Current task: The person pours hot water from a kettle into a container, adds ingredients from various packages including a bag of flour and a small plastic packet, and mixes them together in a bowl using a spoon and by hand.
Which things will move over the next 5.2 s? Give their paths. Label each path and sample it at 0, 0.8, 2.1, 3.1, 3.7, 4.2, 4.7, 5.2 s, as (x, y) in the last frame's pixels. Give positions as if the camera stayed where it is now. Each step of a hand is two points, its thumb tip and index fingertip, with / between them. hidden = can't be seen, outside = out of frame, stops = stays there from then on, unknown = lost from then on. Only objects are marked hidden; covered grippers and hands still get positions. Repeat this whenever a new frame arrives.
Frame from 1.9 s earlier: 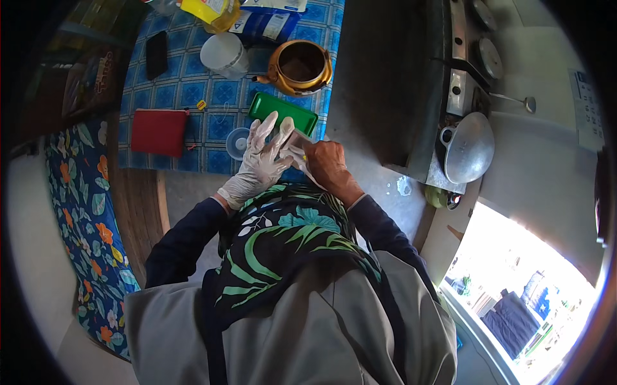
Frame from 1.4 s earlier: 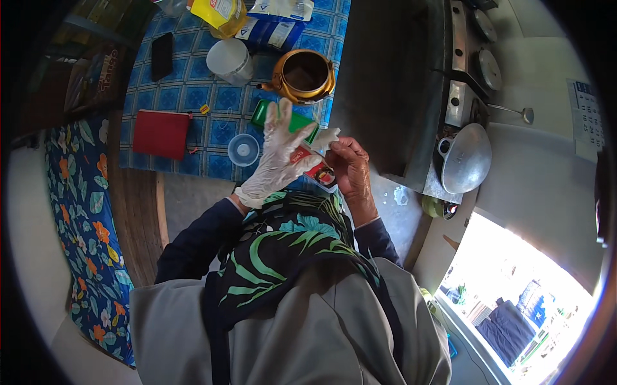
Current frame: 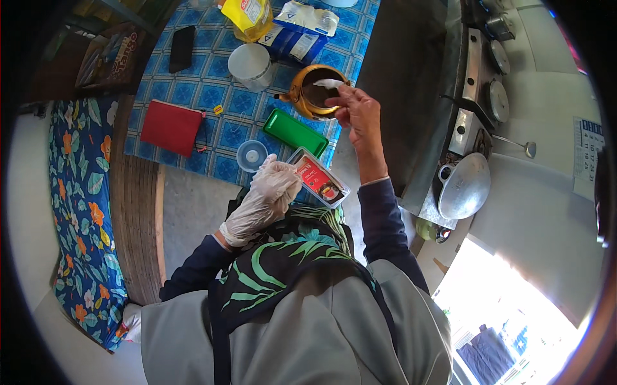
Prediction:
green rectangular lid: (296, 133) (296, 133) (314, 159) (303, 166) (297, 154) (285, 139) (289, 144) (289, 144)
clear plastic tea box with red label: (318, 178) (318, 178) (309, 174) (296, 175) (289, 163) (283, 145) hidden hidden
left hand: (297, 182)/(297, 182) (267, 205)/(257, 184) (283, 169)/(282, 157) (285, 161)/(286, 152) (286, 151)/(284, 144) (256, 149)/(259, 150) (297, 142)/(279, 123) (431, 119)/(420, 113)
right hand: (341, 90)/(337, 90) (417, 250)/(425, 245) (347, 180)/(339, 166) (320, 193)/(328, 170) (306, 183)/(323, 151) (294, 165)/(313, 134) (356, 163)/(363, 168) (392, 169)/(392, 170)

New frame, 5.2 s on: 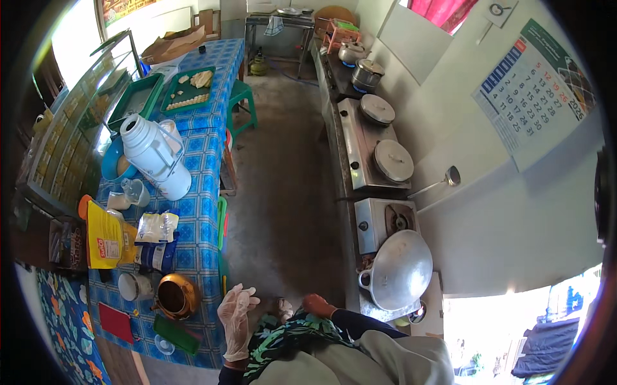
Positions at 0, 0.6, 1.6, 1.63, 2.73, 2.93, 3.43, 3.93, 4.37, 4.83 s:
blue and white checkered cloth: (274, 25) (274, 25) (274, 25) (274, 25) (320, 75) (320, 76) (313, 71) (350, 46) (350, 48) (355, 47)
left hand: (244, 295)/(244, 287) (217, 178)/(219, 181) (260, 62)/(260, 66) (259, 60)/(260, 64) (269, 42)/(268, 47) (278, 42)/(277, 47) (296, 37)/(294, 42) (330, 38)/(329, 43) (346, 52)/(344, 55) (351, 41)/(350, 44)
right hand: (302, 308)/(305, 307) (301, 224)/(303, 224) (284, 46)/(284, 49) (281, 42)/(282, 45) (318, 75)/(317, 78) (320, 77)/(321, 80) (316, 74)/(315, 74) (344, 49)/(348, 48) (346, 42)/(351, 42) (351, 50)/(350, 54)

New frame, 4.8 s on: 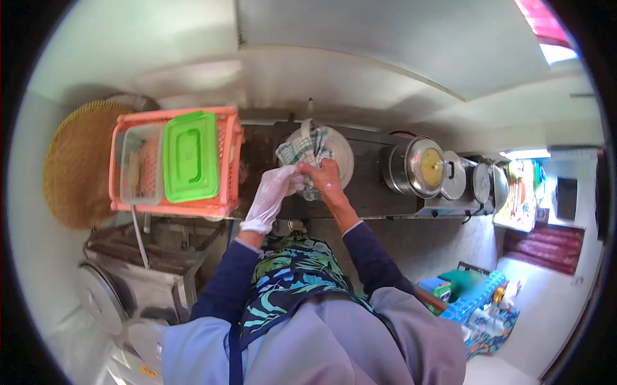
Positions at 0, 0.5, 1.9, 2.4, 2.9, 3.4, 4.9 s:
blue and white checkered cloth: (305, 154) (399, 177) (506, 305) (516, 295) (522, 296) (527, 298) (525, 302)
large silver kettle: (323, 161) (345, 175) (483, 301) (501, 291) (514, 290) (521, 293) (523, 293)
left hand: (291, 170)/(300, 173) (252, 211)/(257, 215) (493, 231)/(489, 233) (511, 253)/(508, 255) (509, 267)/(509, 268) (496, 284)/(499, 290) (498, 289)/(495, 288)
right hand: (303, 166)/(309, 170) (341, 166)/(345, 165) (487, 308)/(487, 306) (501, 299)/(499, 300) (515, 299)/(511, 303) (520, 297)/(517, 302) (521, 298)/(520, 300)

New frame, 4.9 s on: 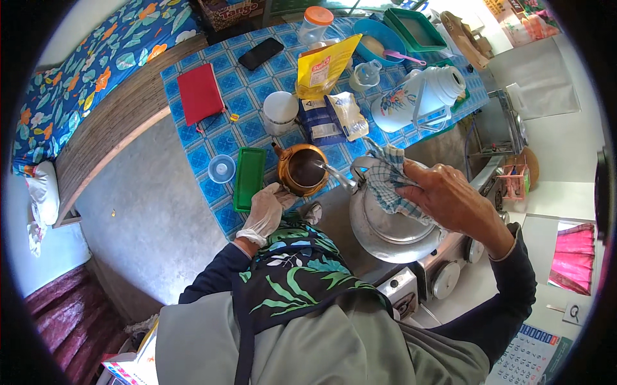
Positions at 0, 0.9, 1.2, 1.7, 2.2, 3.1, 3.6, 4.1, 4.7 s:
blue and white checkered cloth: (388, 178) (389, 185) stops
large silver kettle: (395, 217) (396, 225) (395, 225) (398, 225) (401, 227) (403, 233) (403, 232) (403, 228) (398, 229)
left hand: (274, 185)/(287, 185) (293, 185)/(290, 190) (292, 180)/(291, 187) (290, 177)/(291, 182) (291, 177)/(290, 167) (284, 180)/(279, 172) (274, 186)/(274, 189) (212, 181)/(213, 176) (225, 190)/(199, 169)

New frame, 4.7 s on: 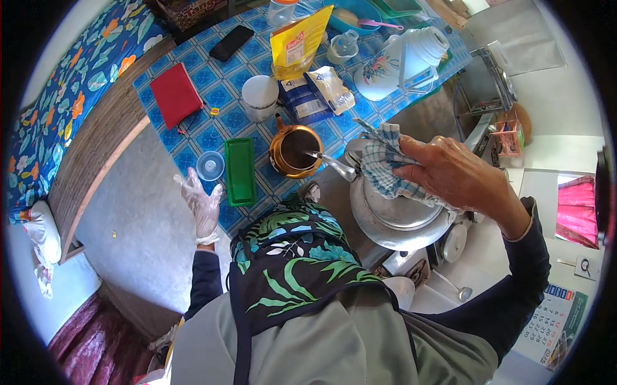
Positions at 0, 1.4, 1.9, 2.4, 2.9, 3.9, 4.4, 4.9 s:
blue and white checkered cloth: (386, 162) (390, 161) (389, 161) (391, 162) (391, 160) (394, 160) (397, 162) (402, 164)
light blue thermos cap: (210, 166) (238, 214) (210, 180) (200, 159) (209, 161) (190, 161) (210, 167) (220, 170)
left hand: (218, 186)/(189, 170) (233, 215)/(233, 198) (200, 188)/(200, 168) (192, 165)/(191, 160) (219, 164)/(200, 160) (183, 166)/(182, 151) (197, 170)/(203, 155) (201, 175)/(212, 160)
right hand: (402, 173)/(410, 153) (405, 171)/(413, 152) (407, 171)/(417, 156) (406, 173)/(417, 158) (407, 171)/(416, 154) (407, 171)/(419, 152) (411, 173)/(421, 154) (418, 176)/(422, 152)

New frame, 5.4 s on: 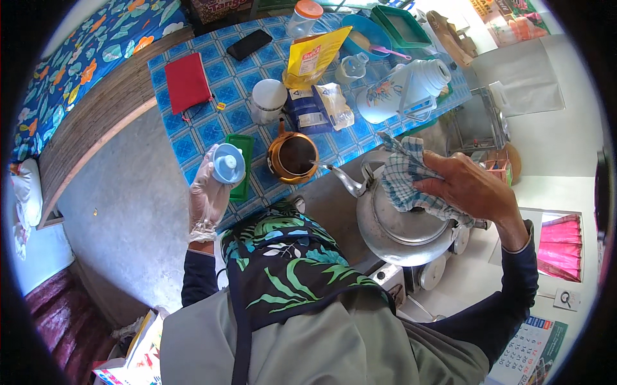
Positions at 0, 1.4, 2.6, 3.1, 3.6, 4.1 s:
blue and white checkered cloth: (407, 175) (413, 182) (522, 89) (520, 79) (518, 77) (516, 75)
large silver kettle: (405, 218) (387, 192) (504, 142) (506, 137) (508, 135) (504, 131)
light blue thermos cap: (228, 164) (230, 152) (271, 154) (261, 139) (257, 130) (259, 126)
left hand: (207, 162)/(219, 147) (212, 154)/(226, 145) (261, 167)/(259, 145) (250, 152)/(252, 130) (244, 144)/(245, 126) (248, 139)/(246, 122)
right hand: (421, 184)/(430, 170) (421, 200)/(421, 176) (531, 82)/(526, 71) (526, 73)/(525, 61) (524, 73)/(522, 60) (520, 72)/(519, 59)

